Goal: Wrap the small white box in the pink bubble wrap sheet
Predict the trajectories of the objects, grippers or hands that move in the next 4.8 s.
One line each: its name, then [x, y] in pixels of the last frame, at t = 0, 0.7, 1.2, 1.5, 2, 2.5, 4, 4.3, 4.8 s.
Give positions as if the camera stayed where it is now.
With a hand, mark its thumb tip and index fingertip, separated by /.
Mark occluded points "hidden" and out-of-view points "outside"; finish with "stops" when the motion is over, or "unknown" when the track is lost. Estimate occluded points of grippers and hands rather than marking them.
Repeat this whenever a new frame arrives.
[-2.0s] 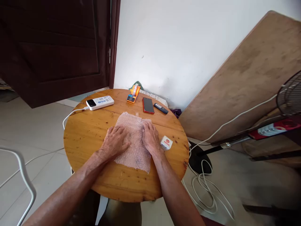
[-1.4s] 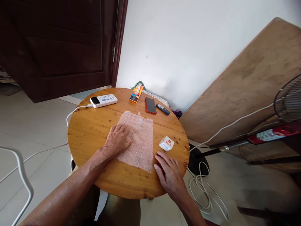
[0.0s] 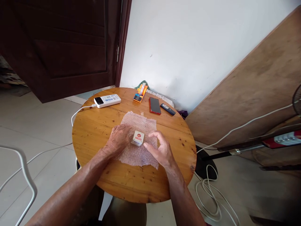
pink bubble wrap sheet: [139, 140] [139, 131] [139, 131] [139, 131] [139, 132] [140, 134] [137, 129] stops
left hand: [127, 133]/[131, 128] [138, 132]/[135, 135] [134, 138]/[131, 139] [135, 138]/[133, 139] [136, 137]/[136, 137] [135, 137]/[136, 137] [134, 136]/[133, 139] [133, 135]/[131, 138] [124, 130]/[123, 126]
right hand: [146, 143]/[148, 137] [147, 150]/[145, 152] [146, 133]/[145, 136] [147, 128]/[140, 133] [140, 146]/[138, 135] [143, 140]/[146, 141] [142, 141]/[137, 143] [137, 145]/[134, 143] [132, 143]/[133, 142]

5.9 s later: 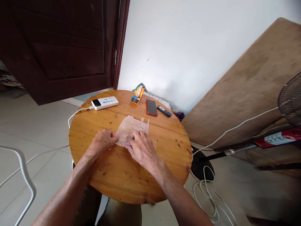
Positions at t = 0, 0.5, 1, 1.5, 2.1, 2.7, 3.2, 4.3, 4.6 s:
pink bubble wrap sheet: [131, 131] [134, 130] [138, 130] [141, 135] [143, 137] [141, 137] [141, 135] [136, 132] [136, 133]
left hand: [117, 137]/[113, 142] [126, 136]/[125, 136] [131, 145]/[135, 144] [133, 142]/[137, 145] [134, 145]/[139, 142] [137, 147]/[140, 144] [138, 147]/[141, 144] [134, 142]/[135, 139] [134, 144]/[135, 143]
right hand: [127, 145]/[129, 142] [127, 145]/[129, 139] [137, 148]/[133, 134] [140, 150]/[139, 135] [146, 145]/[145, 147] [148, 144]/[150, 147] [146, 142]/[149, 134] [139, 148]/[136, 131] [143, 147]/[138, 130]

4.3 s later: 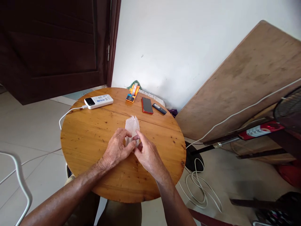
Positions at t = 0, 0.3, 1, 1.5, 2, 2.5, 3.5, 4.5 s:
pink bubble wrap sheet: [133, 131] [133, 132] [132, 135] [134, 134] [135, 130] [136, 131] [134, 143] [131, 140]
left hand: [132, 142]/[132, 138] [132, 143]/[132, 142] [131, 143]/[134, 143] [132, 144]/[139, 140] [132, 143]/[139, 139] [131, 141]/[136, 136] [131, 142]/[131, 139] [134, 143]/[132, 133]
right hand: [136, 147]/[133, 130] [141, 146]/[136, 129] [135, 128]/[130, 127] [137, 127]/[139, 118] [135, 123]/[135, 123] [138, 127]/[138, 127] [136, 153]/[133, 145] [135, 136]/[132, 137]

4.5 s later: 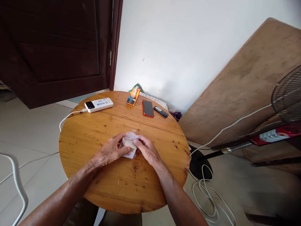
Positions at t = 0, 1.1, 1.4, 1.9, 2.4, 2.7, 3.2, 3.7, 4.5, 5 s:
small white box with red logo: [129, 146] [132, 149] [132, 149] [131, 146] [131, 144] [131, 144] [132, 142] stops
left hand: [132, 148]/[131, 136] [134, 145]/[134, 137] [134, 145]/[134, 137] [132, 140]/[131, 137] [132, 140]/[131, 135] [131, 138]/[130, 134] [132, 142]/[129, 131] stops
right hand: [134, 140]/[131, 140] [137, 135]/[137, 138] [139, 134]/[138, 137] [135, 139]/[131, 139] [136, 137]/[133, 138] [137, 139]/[132, 139] [136, 138]/[132, 139] [136, 140]/[132, 140] [141, 140]/[137, 134] [136, 150]/[134, 130]

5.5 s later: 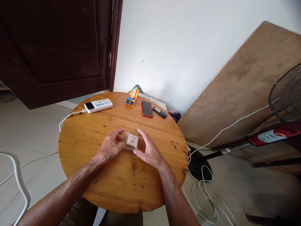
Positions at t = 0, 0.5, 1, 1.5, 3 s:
left hand: [122, 144]/[125, 131] [127, 145]/[129, 133] [124, 147]/[131, 134] [125, 147]/[130, 133] [122, 138]/[123, 130]
right hand: [136, 150]/[137, 129] [136, 150]/[134, 131] [136, 149]/[134, 134] [137, 149]/[134, 134] [145, 140]/[142, 131]

